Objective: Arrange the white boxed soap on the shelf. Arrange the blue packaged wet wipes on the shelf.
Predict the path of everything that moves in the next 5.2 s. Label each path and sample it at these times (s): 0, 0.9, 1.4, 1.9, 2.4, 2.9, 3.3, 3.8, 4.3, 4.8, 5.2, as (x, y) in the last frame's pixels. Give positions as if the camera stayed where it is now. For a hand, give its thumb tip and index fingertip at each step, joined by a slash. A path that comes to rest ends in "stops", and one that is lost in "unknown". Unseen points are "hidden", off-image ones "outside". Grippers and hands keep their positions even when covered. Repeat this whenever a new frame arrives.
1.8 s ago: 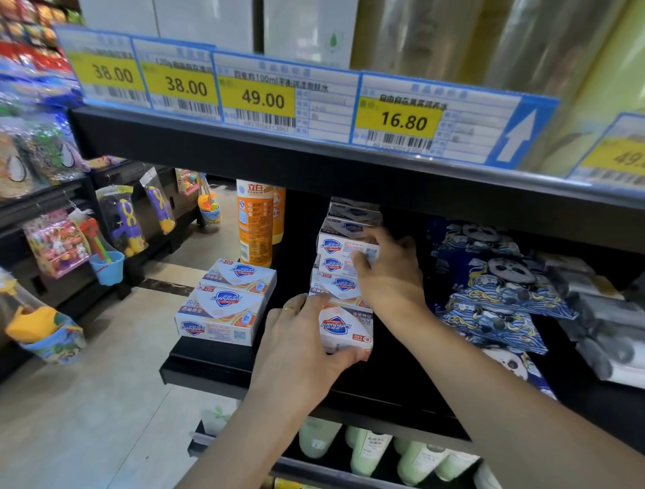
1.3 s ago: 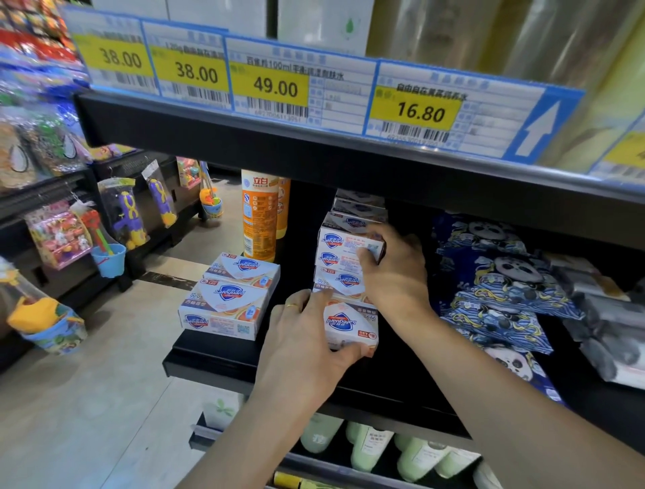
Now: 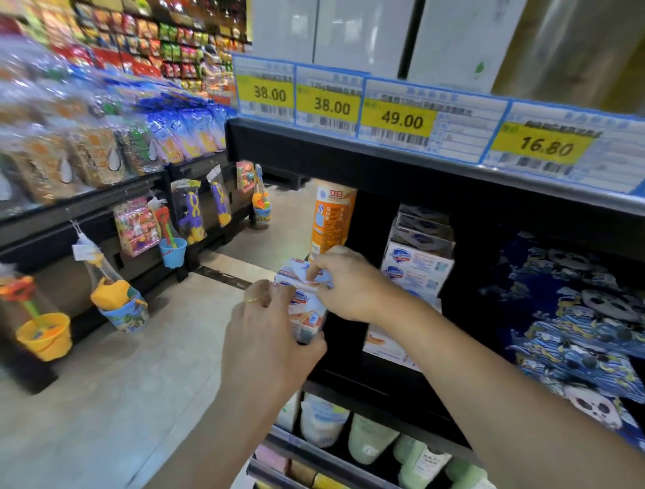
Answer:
white Safeguard soap box: (304, 312) (375, 308) (398, 319) (414, 318) (410, 318) (414, 324) stops
white Safeguard soap box: (301, 275) (417, 260) (408, 292) (403, 279) stops
blue panda wet wipes pack: (590, 411) (590, 411) (590, 411) (590, 411) (590, 411) (590, 411) (590, 411) outside outside outside outside
left hand: (321, 334)/(290, 302) (405, 331)/(374, 268) (430, 344)/(397, 280) (460, 346)/(408, 288) (456, 345)/(406, 290) (439, 376)/(445, 342) (588, 461)/(549, 376) (569, 451)/(539, 374) (600, 474)/(609, 398) (578, 433)/(592, 350) (553, 434)/(580, 358)
right hand: (320, 286)/(307, 277) (430, 289)/(416, 255) (423, 304)/(417, 280) (429, 275)/(420, 275) (429, 288)/(417, 285) (480, 332)/(467, 313) outside outside outside (613, 455)/outside (618, 463)/outside

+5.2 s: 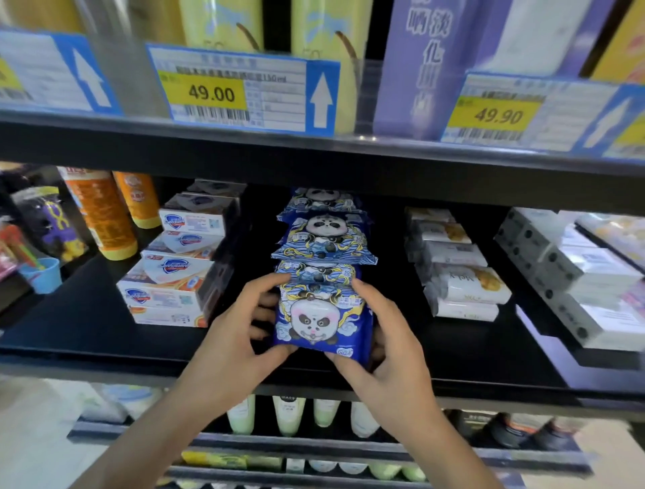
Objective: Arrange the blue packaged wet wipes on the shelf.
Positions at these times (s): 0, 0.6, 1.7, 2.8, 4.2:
blue panda wet wipes pack: (321, 319) (315, 321) (318, 329) (318, 332) (313, 326)
left hand: (294, 346)/(288, 276) (289, 354)/(283, 285) (307, 375)/(291, 278) (301, 355)/(296, 312) (298, 334)/(297, 313)
right hand: (330, 352)/(352, 283) (331, 364)/(350, 283) (338, 360)/(349, 304) (346, 352)/(341, 303) (329, 353)/(331, 314)

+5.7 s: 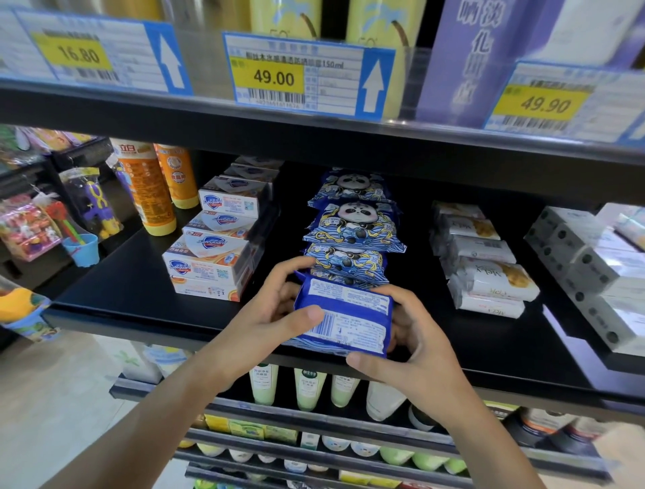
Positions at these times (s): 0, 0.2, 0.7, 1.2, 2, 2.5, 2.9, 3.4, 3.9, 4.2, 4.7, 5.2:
blue panda wet wipes pack: (343, 318) (344, 315) (338, 318) (330, 316) (329, 308) (335, 312) (341, 310) (346, 308) (344, 312) (343, 315) (343, 318) (363, 332)
left hand: (325, 309)/(318, 263) (326, 322)/(314, 259) (326, 351)/(323, 263) (326, 342)/(327, 289) (318, 317)/(322, 294) (324, 315)/(327, 303) (330, 323)/(328, 298) (327, 325)/(327, 293) (327, 317)/(329, 302) (328, 313)/(328, 301) (324, 304)/(328, 316) (351, 297)/(342, 328)
right hand: (349, 360)/(371, 296) (350, 356)/(370, 298) (361, 331)/(362, 303) (373, 320)/(361, 291) (352, 345)/(362, 291) (346, 346)/(353, 303) (357, 339)/(355, 303) (361, 332)/(352, 306) (357, 332)/(352, 316) (355, 333)/(357, 306) (343, 358)/(379, 276) (349, 364)/(356, 298)

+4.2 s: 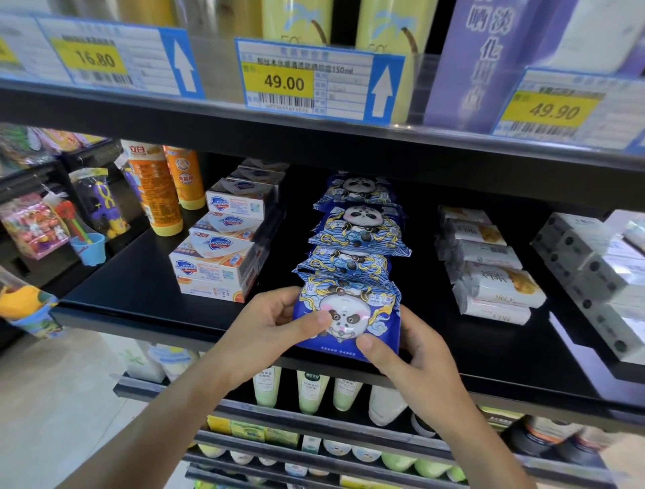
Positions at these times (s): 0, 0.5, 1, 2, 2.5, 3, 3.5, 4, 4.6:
blue panda wet wipes pack: (348, 318) (347, 321) (367, 335) (488, 341) (497, 342) stops
blue panda wet wipes pack: (361, 229) (361, 229) (361, 229) (361, 229) (361, 229) (359, 227) (362, 239) (342, 297) (343, 315)
left hand: (332, 315)/(332, 304) (328, 306)/(332, 318) (355, 300)/(345, 331) (324, 302)/(342, 312) (314, 301)/(331, 312) (311, 302)/(326, 313) (329, 300)/(321, 278) (331, 336)/(308, 251) (328, 347)/(320, 267)
right hand: (359, 336)/(361, 309) (346, 361)/(383, 279) (352, 367)/(360, 301) (493, 363)/(478, 309) (375, 271)/(410, 212) (360, 247)/(383, 192) (369, 264)/(389, 207) (356, 333)/(381, 257) (349, 349)/(366, 286)

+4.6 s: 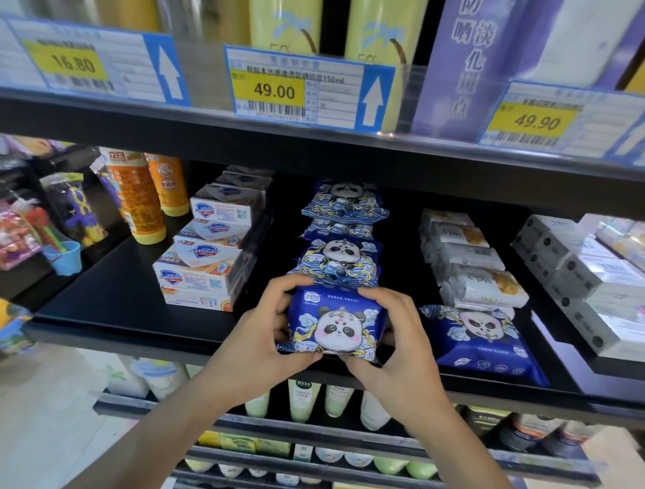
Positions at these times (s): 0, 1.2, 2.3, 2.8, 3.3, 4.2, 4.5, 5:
left hand: (320, 354)/(311, 274) (320, 349)/(305, 282) (321, 336)/(314, 274) (321, 339)/(320, 284) (321, 335)/(319, 302) (322, 310)/(325, 319) (327, 347)/(319, 298) (318, 362)/(308, 267)
right hand: (341, 356)/(357, 292) (340, 364)/(358, 286) (353, 340)/(359, 299) (355, 334)/(351, 305) (362, 329)/(344, 314) (358, 336)/(351, 311) (360, 329)/(355, 312) (363, 326)/(351, 313)

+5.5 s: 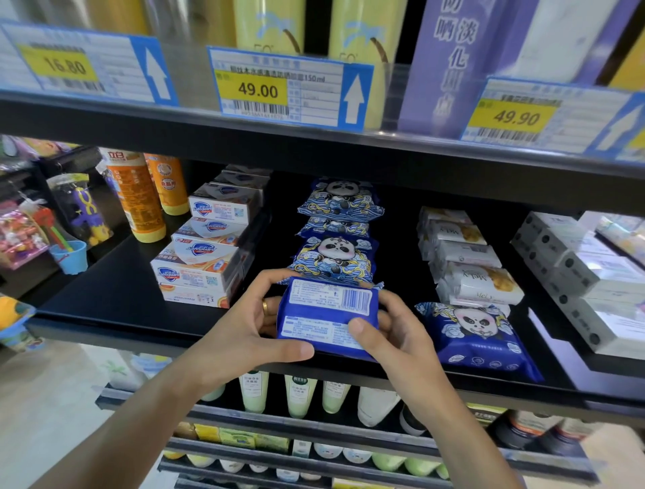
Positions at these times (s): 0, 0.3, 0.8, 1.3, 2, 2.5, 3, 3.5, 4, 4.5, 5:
blue panda wet wipes pack: (330, 315) (328, 314) (329, 320) (334, 321) (333, 322) (330, 314) (334, 318) (329, 324) (396, 281) (407, 239) (392, 257)
left hand: (310, 355)/(300, 282) (309, 349)/(300, 281) (314, 341)/(299, 288) (314, 328)/(307, 287) (316, 355)/(312, 308) (320, 340)/(314, 308) (320, 318)/(327, 309) (324, 309)/(328, 317) (293, 284)/(314, 326) (306, 302)/(310, 332) (305, 307)/(304, 337)
right hand: (348, 325)/(351, 296) (349, 336)/(371, 274) (331, 363)/(360, 288) (343, 349)/(359, 308) (351, 329)/(358, 318) (350, 325)/(349, 305) (330, 351)/(370, 274) (327, 365)/(336, 296) (388, 312)/(412, 263) (398, 245)/(429, 227) (387, 260)/(405, 247)

